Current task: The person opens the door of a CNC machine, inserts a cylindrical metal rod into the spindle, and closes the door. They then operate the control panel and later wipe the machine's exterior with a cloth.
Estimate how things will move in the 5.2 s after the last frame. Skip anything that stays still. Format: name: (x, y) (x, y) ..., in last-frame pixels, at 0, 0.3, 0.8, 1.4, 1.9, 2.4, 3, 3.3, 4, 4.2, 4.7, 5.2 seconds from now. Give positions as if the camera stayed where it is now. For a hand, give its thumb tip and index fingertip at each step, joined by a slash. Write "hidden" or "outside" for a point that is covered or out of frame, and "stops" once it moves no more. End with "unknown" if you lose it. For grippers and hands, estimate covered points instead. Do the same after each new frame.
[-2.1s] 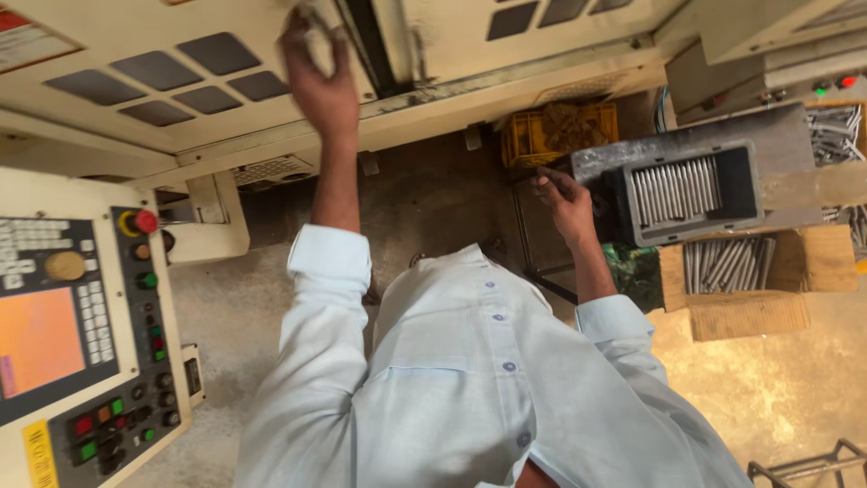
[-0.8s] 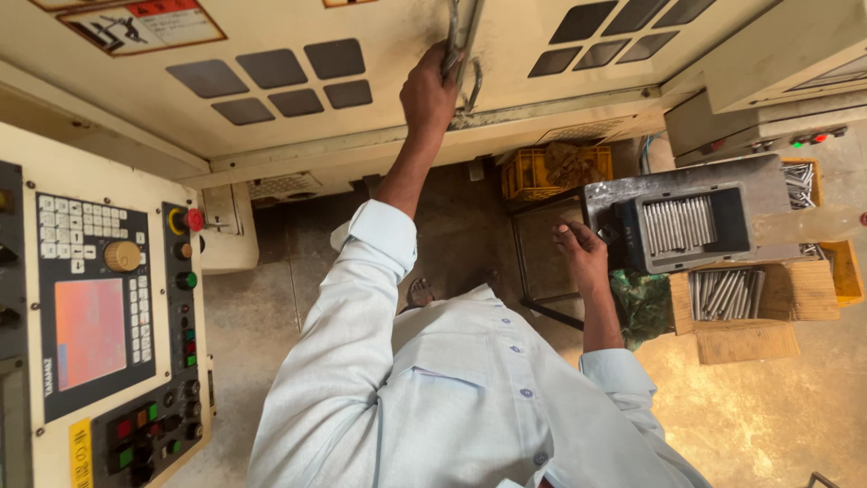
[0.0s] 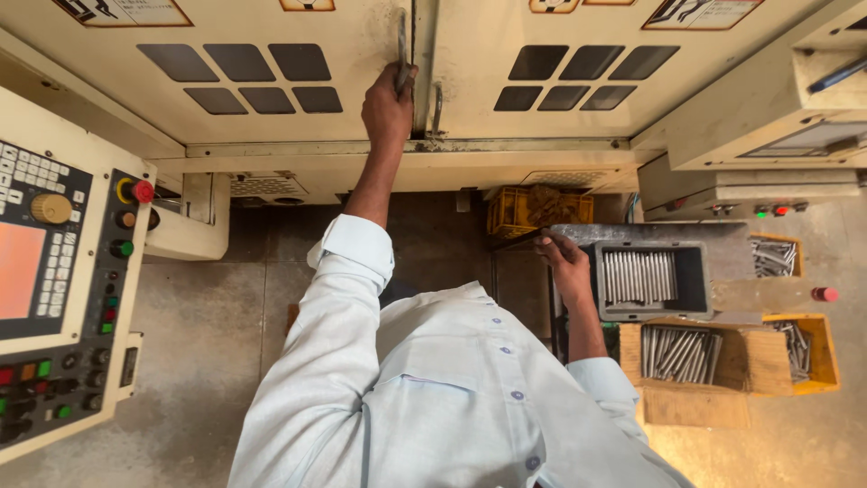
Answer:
cream sliding machine door with windows: (257, 41) (254, 38) (246, 44) (198, 51) (181, 68) stops
cylindrical steel rod: (546, 239) (565, 244) (569, 244) (560, 233) (547, 227) (542, 227) (551, 239) (556, 243) (549, 236) (547, 234) (538, 227) (539, 221)
cylindrical steel rod: (402, 79) (398, 77) (386, 76) (328, 70) (281, 73) (280, 76) (300, 78) stops
left hand: (413, 74)/(409, 70) (410, 68)/(407, 67) (396, 67)/(394, 63) (338, 59)/(339, 51) (290, 54)/(293, 49) (288, 56)/(292, 52) (311, 61)/(314, 60) stops
right hand: (548, 240)/(546, 232) (564, 242)/(562, 233) (566, 246)/(562, 238) (561, 234)/(559, 226) (543, 228)/(541, 221) (538, 230)/(536, 223) (550, 240)/(547, 233) (553, 246)/(551, 238) (547, 240)/(546, 233) (546, 237)/(544, 230) (538, 230)/(536, 224) (535, 223)/(531, 216)

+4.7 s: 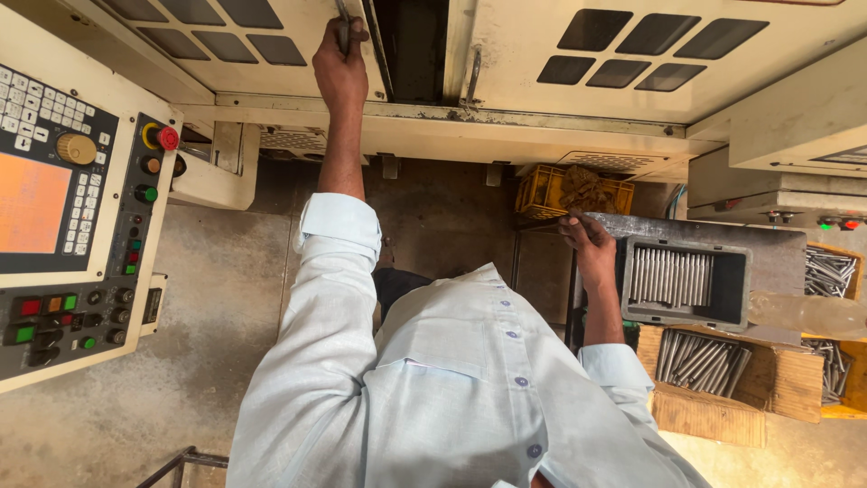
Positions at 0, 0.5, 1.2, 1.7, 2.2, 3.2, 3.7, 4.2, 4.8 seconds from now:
cream sliding machine door with windows: (224, 20) (221, 17) outside outside outside outside outside stops
cream sliding machine door with windows and orange labels: (634, 38) (634, 38) (634, 38) (634, 38) (634, 38) outside stops
cylindrical steel rod: (574, 217) (576, 210) (568, 213) (558, 199) (489, 85) (477, 80) stops
cylindrical steel rod: (344, 35) (342, 35) (348, 36) (353, 34) (363, 33) outside outside outside outside
left hand: (356, 17)/(360, 16) (354, 14)/(361, 15) (360, 14)/(364, 16) (368, 13)/(370, 11) (380, 11)/(376, 13) outside outside outside outside
right hand: (573, 220)/(572, 212) (571, 213)/(569, 204) (565, 211)/(562, 204) (555, 198)/(551, 190) (475, 78)/(486, 59) (473, 33)/(485, 45) (477, 36)/(487, 46) stops

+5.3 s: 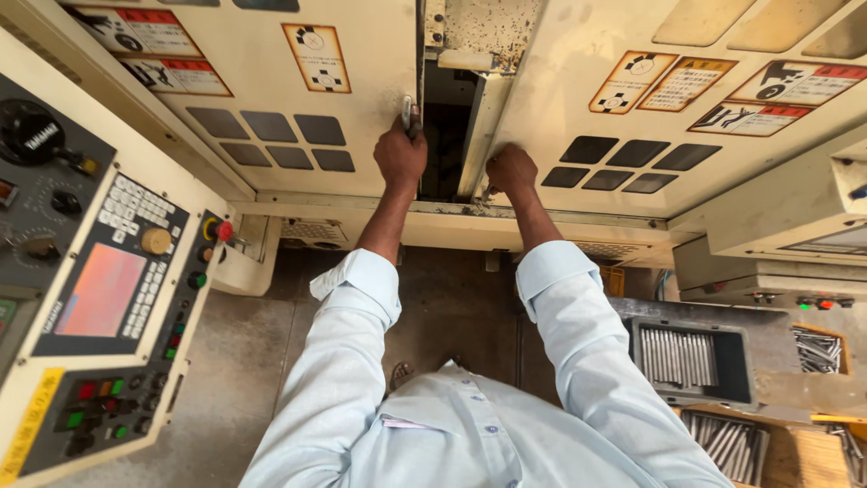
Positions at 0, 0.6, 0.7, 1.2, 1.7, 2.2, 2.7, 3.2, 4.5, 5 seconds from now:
cream sliding machine door with windows: (278, 81) (290, 103) (292, 106) (292, 104) (293, 107) (293, 105) (294, 102) (296, 86) (277, 54) (275, 52)
cream sliding machine door with windows and orange labels: (664, 102) (671, 89) (669, 89) (668, 92) (670, 91) (670, 92) (671, 93) (678, 89) (678, 108) (679, 109)
cylindrical steel rod: (413, 122) (413, 120) (414, 120) (417, 122) (419, 123) (422, 123) (423, 125) (429, 133) (433, 150) (433, 149)
left hand: (420, 107)/(416, 118) (420, 107)/(410, 110) (422, 105)/(413, 111) (423, 105)/(418, 120) (425, 115)/(416, 118) (429, 114)/(418, 116) (428, 117)/(421, 118) (434, 121)/(428, 125) (439, 147)/(436, 142) (439, 142)/(434, 145)
right hand: (490, 156)/(495, 165) (485, 153)/(491, 172) (486, 155)/(493, 172) (486, 155)/(494, 171) (488, 156)/(495, 173) (489, 157)/(495, 176) (488, 158)/(495, 177) (489, 159)/(498, 182) stops

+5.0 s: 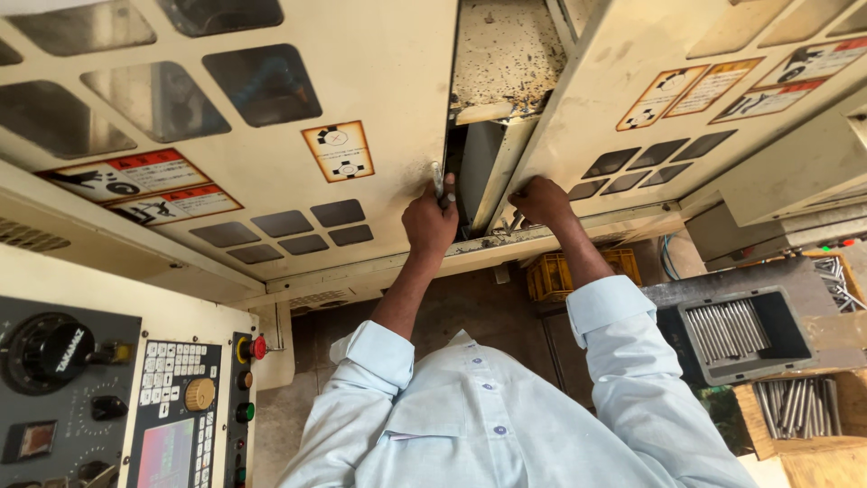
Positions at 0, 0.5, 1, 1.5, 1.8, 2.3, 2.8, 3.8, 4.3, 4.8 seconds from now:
cream sliding machine door with windows: (260, 142) (250, 139) (249, 155) (267, 171) (278, 181) (281, 183) (279, 180) (282, 183) (279, 188) (288, 199)
cream sliding machine door with windows and orange labels: (684, 102) (675, 100) (661, 96) (660, 96) (660, 94) (659, 95) (660, 95) (658, 102) (660, 110) (687, 133)
cylindrical steel rod: (523, 220) (519, 221) (510, 221) (511, 220) (511, 218) (514, 218) (514, 217) (514, 219) (514, 217) (561, 213)
cylindrical steel rod: (446, 197) (438, 194) (427, 190) (423, 186) (427, 185) (427, 184) (425, 182) (428, 185) (426, 189) (422, 189)
left hand: (451, 189)/(445, 192) (445, 182)/(439, 195) (432, 174)/(428, 188) (429, 168)/(421, 177) stops
right hand: (507, 196)/(519, 210) (503, 196)/(514, 212) (500, 193)/(508, 207) (499, 189)/(506, 209) (497, 189)/(505, 209) (499, 190)/(507, 207) (498, 189)/(508, 207) (497, 191)/(507, 207) (499, 189)/(504, 204) (551, 175)/(554, 195)

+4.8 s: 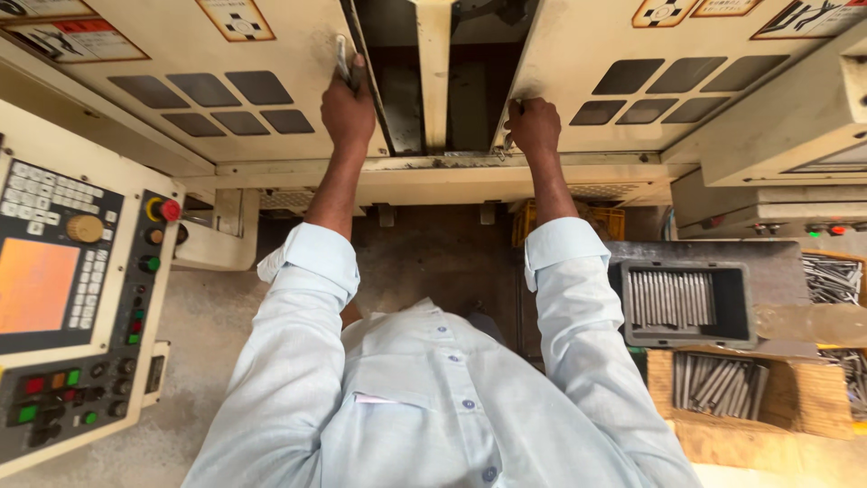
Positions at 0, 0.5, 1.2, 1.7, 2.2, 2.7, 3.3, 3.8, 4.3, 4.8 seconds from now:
cream sliding machine door with windows: (196, 57) (235, 47) (293, 78) (318, 88) (322, 92) (327, 104) (321, 93) (294, 61) (343, 27) (343, 27)
cream sliding machine door with windows and orange labels: (664, 57) (706, 32) (694, 53) (728, 71) (745, 60) (754, 45) (731, 55) (711, 50) (747, 44) outside
cylindrical steel rod: (512, 136) (514, 135) hidden hidden hidden (594, 137) (604, 137) (613, 130) hidden hidden
cylindrical steel rod: (355, 77) (391, 73) (414, 78) (424, 76) (428, 76) (437, 76) (451, 82) (447, 100) (540, 147) (582, 77)
left hand: (364, 53)/(360, 66) (398, 48)/(396, 72) (426, 54)/(416, 58) (439, 50)/(433, 70) (440, 48)/(433, 72) (445, 57)/(440, 76) (456, 72)/(449, 80) (458, 89)/(435, 91) (562, 141)/(544, 156) (599, 78)/(594, 81)
right hand: (506, 89)/(509, 115) (511, 90)/(514, 114) (507, 90)/(512, 115) (529, 88)/(532, 111) (556, 94)/(554, 114) (597, 92)/(591, 107) (610, 95)/(603, 113) (614, 90)/(631, 112) (653, 93)/(663, 110) (666, 116)/(680, 109)

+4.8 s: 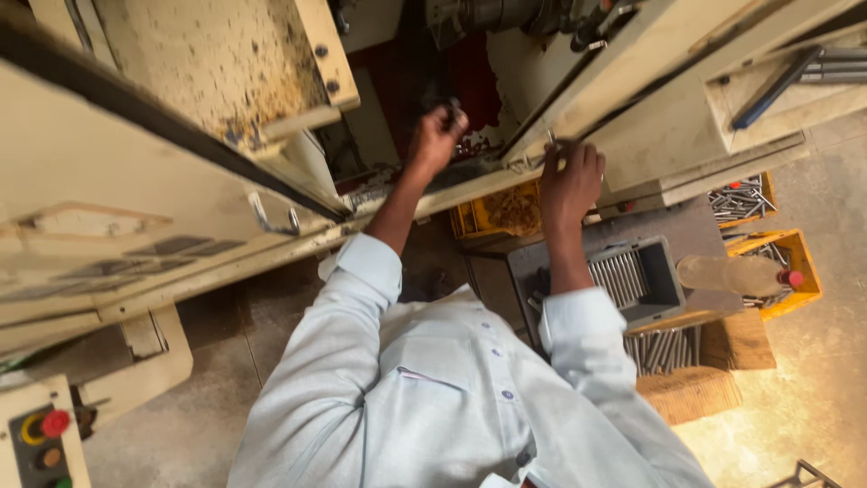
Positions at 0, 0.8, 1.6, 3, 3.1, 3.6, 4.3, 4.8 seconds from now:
cylindrical steel rod: hidden (506, 181) (491, 122) (441, 11) (442, 12) (446, 28) (443, 16) (445, 16)
cylindrical steel rod: (451, 115) hidden (429, 76) (406, 24) (415, 24) hidden hidden hidden
left hand: (468, 115)/(465, 114) outside (462, 56)/(458, 57) outside (429, 3)/outside (456, 18)/(450, 4) (457, 13)/outside (454, 21)/(448, 14)
right hand: (544, 153)/(554, 143) (495, 186)/(493, 178) (478, 126)/(481, 117) (515, 164)/(518, 157) (527, 152)/(532, 141) (616, 77)/(692, 46) (626, 60)/(691, 45) (627, 54)/(694, 33)

